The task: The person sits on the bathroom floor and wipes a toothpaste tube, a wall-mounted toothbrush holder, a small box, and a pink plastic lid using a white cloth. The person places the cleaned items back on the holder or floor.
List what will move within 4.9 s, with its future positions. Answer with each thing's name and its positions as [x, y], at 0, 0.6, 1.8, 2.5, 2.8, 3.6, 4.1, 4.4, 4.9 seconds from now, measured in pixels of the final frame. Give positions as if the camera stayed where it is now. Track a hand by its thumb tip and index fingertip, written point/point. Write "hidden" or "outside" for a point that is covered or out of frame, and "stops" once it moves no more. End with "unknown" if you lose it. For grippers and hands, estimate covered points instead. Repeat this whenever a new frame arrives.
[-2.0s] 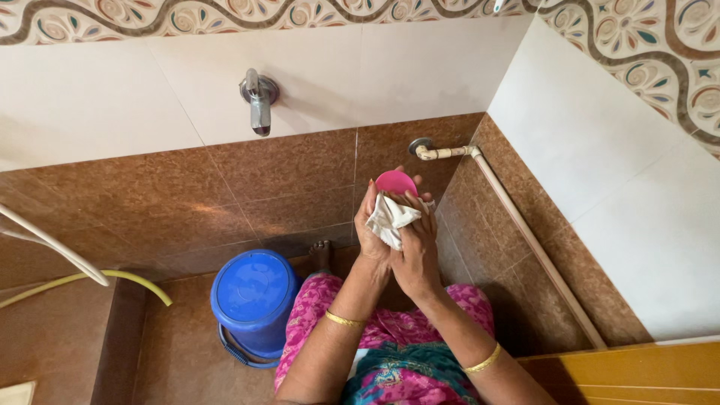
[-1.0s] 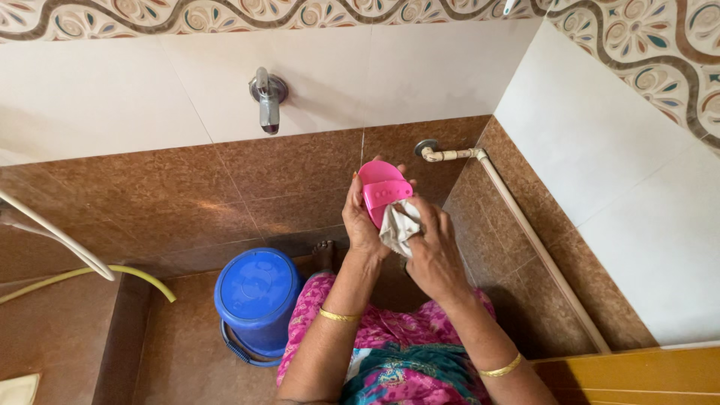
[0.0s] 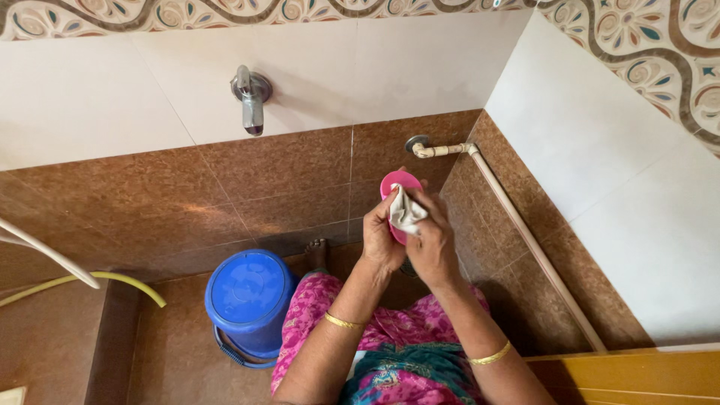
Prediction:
pink oval plastic scrubber: [402, 207] [411, 230] [397, 203] [391, 203] [403, 211] [407, 213] [399, 201] [386, 203] [395, 203]
white cloth: [406, 210] [407, 204] [455, 201] [462, 207] [406, 206] [452, 200] [388, 233] [397, 245] [384, 234]
left hand: [393, 193]/[408, 179] [412, 233]/[422, 204] [375, 183]/[393, 162] [368, 183]/[387, 163] [388, 192]/[408, 174] [393, 192]/[411, 176] [373, 182]/[400, 165] [354, 178]/[383, 159] [372, 186]/[392, 166]
right hand: [410, 220]/[407, 205] [423, 214]/[410, 198] [445, 206]/[450, 183] [449, 209]/[449, 192] [408, 216]/[408, 194] [455, 208]/[455, 187] [398, 238]/[389, 210] [410, 246]/[393, 229] [391, 242]/[384, 208]

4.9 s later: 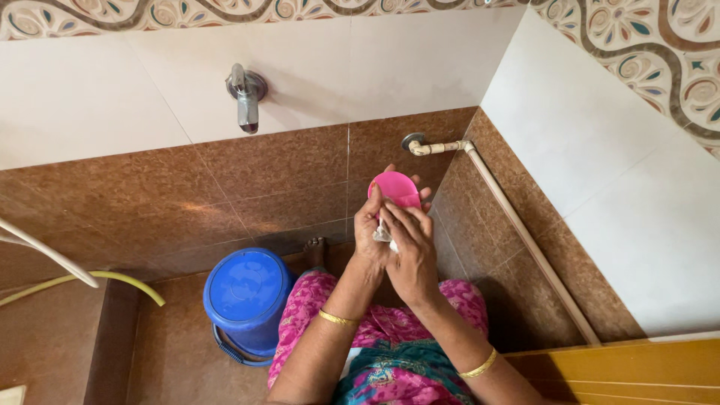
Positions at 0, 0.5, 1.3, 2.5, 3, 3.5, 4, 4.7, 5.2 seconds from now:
pink oval plastic scrubber: [395, 202] [405, 212] [405, 209] [413, 210] [404, 193] [409, 206] [407, 195] [417, 200] [416, 215]
white cloth: [384, 233] [459, 204] [448, 192] [404, 192] [429, 221] [415, 197] [437, 203] [475, 198] [438, 187]
left hand: [372, 185]/[392, 165] [383, 190]/[405, 173] [372, 185]/[406, 168] [405, 197]/[415, 187] [385, 186]/[396, 179] [402, 206]/[403, 179] [399, 193]/[400, 181] [404, 194]/[412, 186] [421, 203]/[421, 189]
right hand: [390, 241]/[383, 208] [463, 199]/[453, 183] [450, 206]/[446, 190] [421, 201]/[419, 179] [443, 220]/[435, 201] [433, 208]/[426, 185] [434, 218]/[447, 192] [481, 188]/[476, 175] [441, 198]/[439, 189]

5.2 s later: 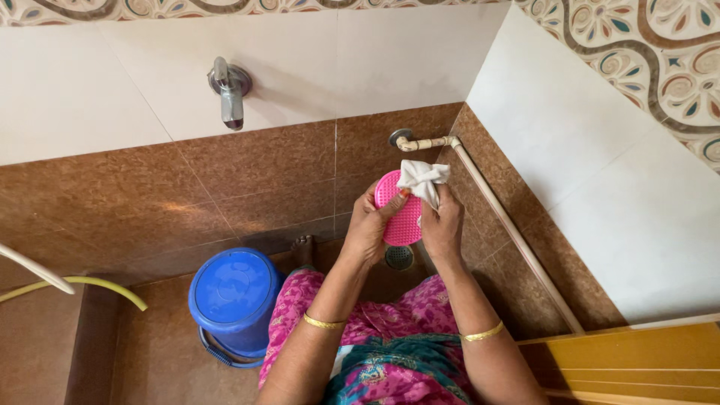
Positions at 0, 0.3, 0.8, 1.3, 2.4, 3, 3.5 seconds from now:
pink oval plastic scrubber: [401, 208] [400, 202] [375, 188] [409, 198] [409, 189] [382, 200] [388, 197]
white cloth: [422, 180] [447, 193] [420, 212] [452, 181] [440, 194] [398, 219] [376, 210]
left hand: [405, 196]/[405, 181] [395, 189]/[396, 177] [365, 179]/[364, 169] [399, 189]/[405, 183] [396, 191]/[400, 180] [347, 178]/[391, 168] [354, 179]/[398, 168]
right hand: [424, 190]/[423, 181] [468, 180]/[443, 163] [411, 215]/[406, 204] [445, 187]/[437, 181] [424, 196]/[423, 189] [406, 218]/[400, 187] [379, 222]/[375, 193]

